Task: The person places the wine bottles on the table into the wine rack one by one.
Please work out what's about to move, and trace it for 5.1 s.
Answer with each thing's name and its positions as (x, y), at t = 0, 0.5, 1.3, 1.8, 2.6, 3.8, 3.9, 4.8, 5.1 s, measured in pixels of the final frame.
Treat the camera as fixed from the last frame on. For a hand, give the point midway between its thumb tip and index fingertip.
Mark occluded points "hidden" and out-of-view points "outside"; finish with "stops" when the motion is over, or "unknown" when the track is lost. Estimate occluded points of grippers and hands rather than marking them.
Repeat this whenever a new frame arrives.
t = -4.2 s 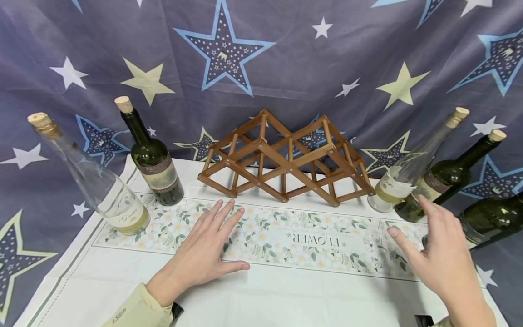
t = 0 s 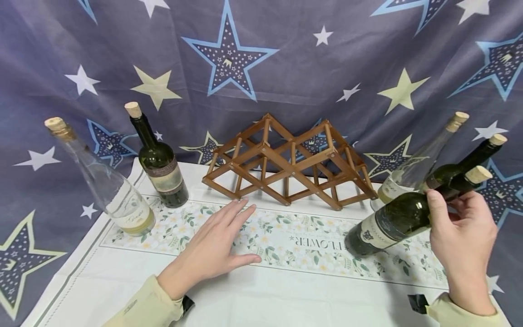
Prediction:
dark green wine bottle with white and blue label: (402, 218) (379, 211) (346, 210) (333, 213) (313, 218) (300, 218) (300, 218) (289, 216) (284, 217)
left hand: (251, 230) (262, 225) (270, 223) (276, 223) (280, 226) (273, 222) (272, 222) (263, 220) (261, 220)
right hand: (430, 190) (404, 183) (375, 186) (363, 190) (344, 199) (332, 204) (331, 203) (320, 219) (317, 222)

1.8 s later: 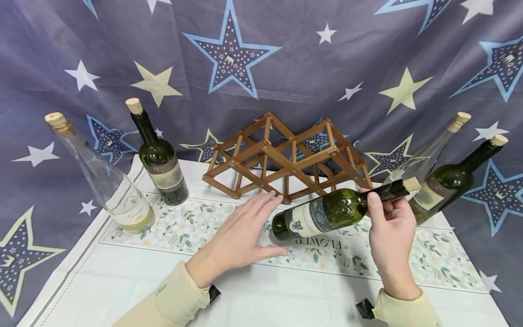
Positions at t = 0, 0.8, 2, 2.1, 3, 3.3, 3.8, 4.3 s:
dark green wine bottle with white and blue label: (333, 212) (313, 217) (301, 217) (301, 217) (290, 215) (285, 216) (285, 221) (286, 227)
left hand: (277, 222) (281, 225) (274, 221) (273, 220) (264, 218) (261, 218) (259, 220) (259, 225)
right hand: (364, 190) (345, 198) (333, 203) (332, 202) (321, 218) (318, 221) (313, 223) (309, 225)

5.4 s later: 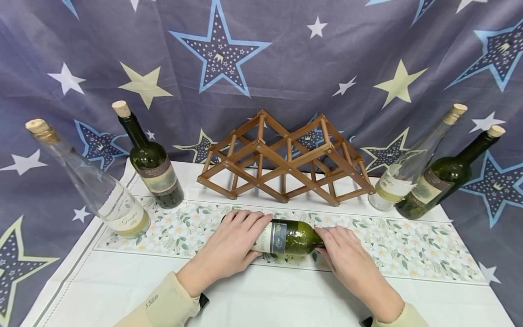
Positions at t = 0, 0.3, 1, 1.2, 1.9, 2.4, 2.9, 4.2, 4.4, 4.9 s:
dark green wine bottle with white and blue label: (288, 237) (293, 238) (309, 240) (315, 238) (339, 236) (357, 234) (372, 233) (383, 227) (384, 227) (379, 225)
left hand: (261, 234) (262, 233) (259, 230) (256, 230) (245, 231) (240, 231) stops
right hand: (309, 237) (312, 240) (329, 244) (336, 243) (359, 246) (375, 248) (389, 249) (401, 250) (399, 251) (394, 250)

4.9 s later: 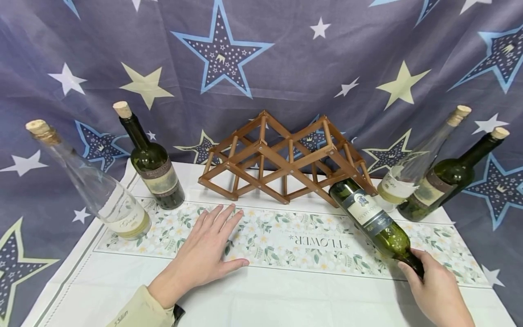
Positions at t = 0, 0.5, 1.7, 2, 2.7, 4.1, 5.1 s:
dark green wine bottle with white and blue label: (381, 227) (375, 227) (354, 211) (351, 205) (347, 196) (343, 187) (344, 187)
right hand: (396, 253) (388, 254) (358, 241) (355, 236) (349, 225) (345, 212) (348, 210)

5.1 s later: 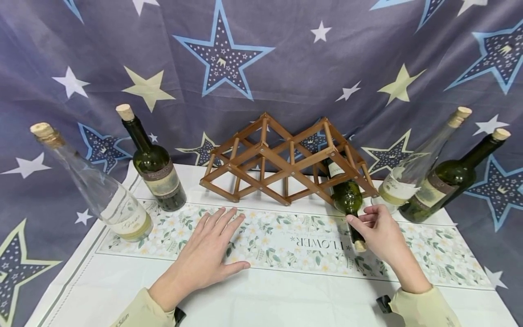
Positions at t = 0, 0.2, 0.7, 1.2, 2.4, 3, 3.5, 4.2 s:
right hand: (349, 212) (353, 209) (371, 201) (400, 186) (415, 157) (415, 157) (414, 160) (420, 162)

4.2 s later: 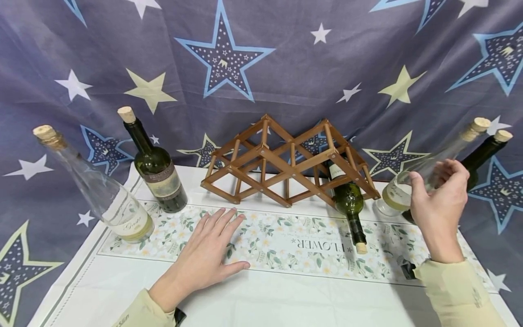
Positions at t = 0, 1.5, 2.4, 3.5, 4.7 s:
clear wine bottle with white and gold label: (425, 173) (443, 178) (407, 184) (353, 195) (313, 209)
left hand: (240, 238) (240, 232) (248, 225) (261, 223) (277, 226)
right hand: (421, 164) (451, 165) (416, 177) (364, 189) (321, 203)

